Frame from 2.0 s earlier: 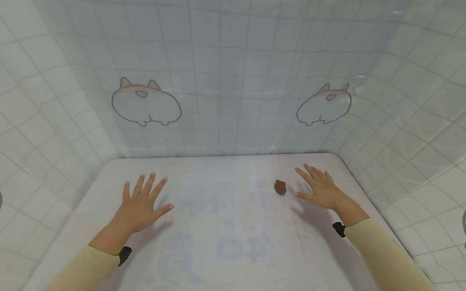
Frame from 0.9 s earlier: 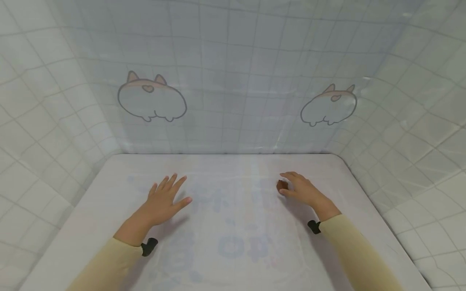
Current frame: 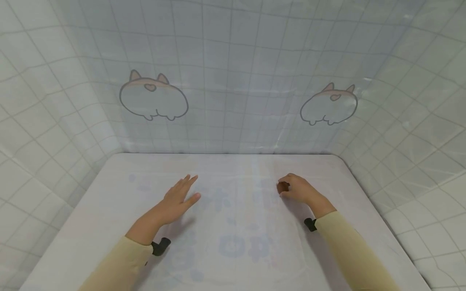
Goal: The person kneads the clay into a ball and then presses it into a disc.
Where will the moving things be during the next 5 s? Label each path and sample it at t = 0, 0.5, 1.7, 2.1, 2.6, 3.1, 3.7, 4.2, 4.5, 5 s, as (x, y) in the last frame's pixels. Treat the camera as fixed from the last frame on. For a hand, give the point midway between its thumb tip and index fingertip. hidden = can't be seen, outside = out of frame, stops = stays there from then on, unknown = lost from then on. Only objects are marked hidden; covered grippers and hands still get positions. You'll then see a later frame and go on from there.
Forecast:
brown clay lump: (282, 188) (280, 183) (260, 169) (248, 171) (235, 176) (228, 179) (226, 180) (229, 182) (230, 187) (233, 190)
right hand: (275, 190) (272, 185) (251, 171) (240, 173) (227, 178) (219, 182) (218, 177) (222, 166) (227, 165) (230, 165)

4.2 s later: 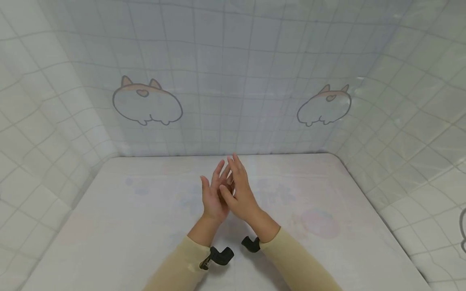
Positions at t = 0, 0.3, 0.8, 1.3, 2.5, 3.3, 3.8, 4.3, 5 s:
brown clay lump: (226, 188) (227, 194) (231, 197) (229, 196) (237, 196) (231, 192) (239, 192) (234, 189) (232, 189)
left hand: (205, 168) (209, 171) (205, 170) (208, 165) (219, 176) (213, 159) (224, 169) (213, 161) (210, 153)
right hand: (219, 173) (224, 171) (226, 171) (225, 183) (239, 158) (228, 180) (243, 160) (231, 162) (233, 172)

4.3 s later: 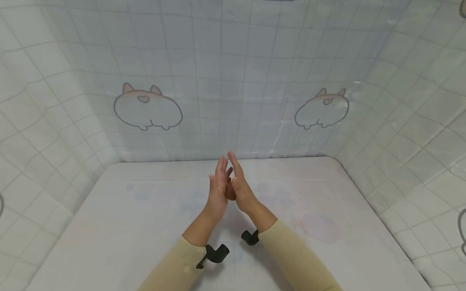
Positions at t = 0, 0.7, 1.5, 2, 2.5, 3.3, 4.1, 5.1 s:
left hand: (210, 164) (207, 156) (213, 170) (201, 160) (207, 160) (218, 174) (208, 167) (215, 173)
right hand: (228, 165) (229, 175) (233, 165) (227, 172) (225, 179) unknown

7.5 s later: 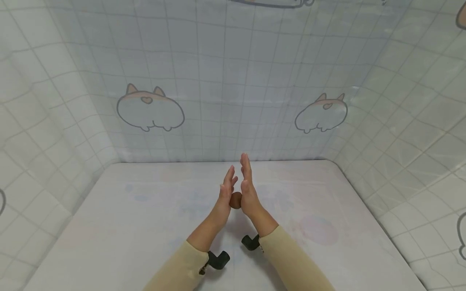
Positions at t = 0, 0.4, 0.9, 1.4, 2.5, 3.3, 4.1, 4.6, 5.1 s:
brown clay lump: (236, 200) (233, 199) (231, 202) (233, 203) (229, 201) (234, 201) (231, 198) (224, 200) (230, 201)
left hand: (221, 174) (217, 168) (216, 167) (220, 173) (212, 168) (220, 174) (213, 170) (206, 162) (213, 167)
right hand: (239, 169) (235, 174) (234, 180) (234, 173) (228, 178) (238, 170) (231, 171) (222, 182) (231, 179)

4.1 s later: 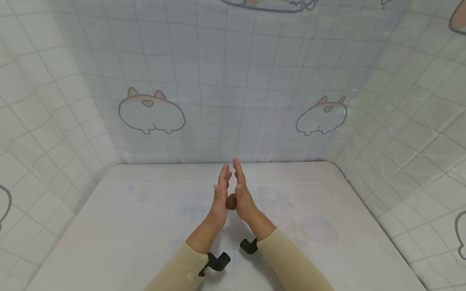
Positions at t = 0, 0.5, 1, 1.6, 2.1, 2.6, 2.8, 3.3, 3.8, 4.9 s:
left hand: (214, 174) (207, 165) (213, 170) (221, 181) (218, 179) (210, 170) (207, 167) (216, 170) (223, 179) (219, 173)
right hand: (232, 174) (223, 186) (231, 183) (234, 172) (233, 170) (231, 176) (228, 181) (233, 183) (238, 173) (235, 179)

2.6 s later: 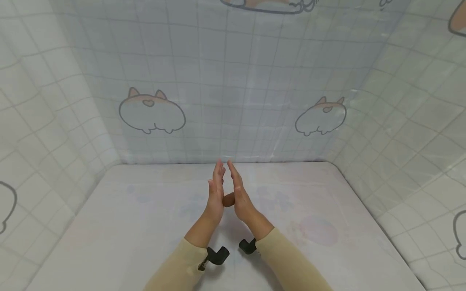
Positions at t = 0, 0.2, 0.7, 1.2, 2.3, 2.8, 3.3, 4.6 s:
brown clay lump: (229, 200) (227, 200) (230, 204) (233, 206) (234, 203) (232, 205) (236, 207) (231, 201)
left hand: (208, 169) (205, 166) (215, 170) (221, 179) (217, 173) (216, 171) (222, 179) (210, 169)

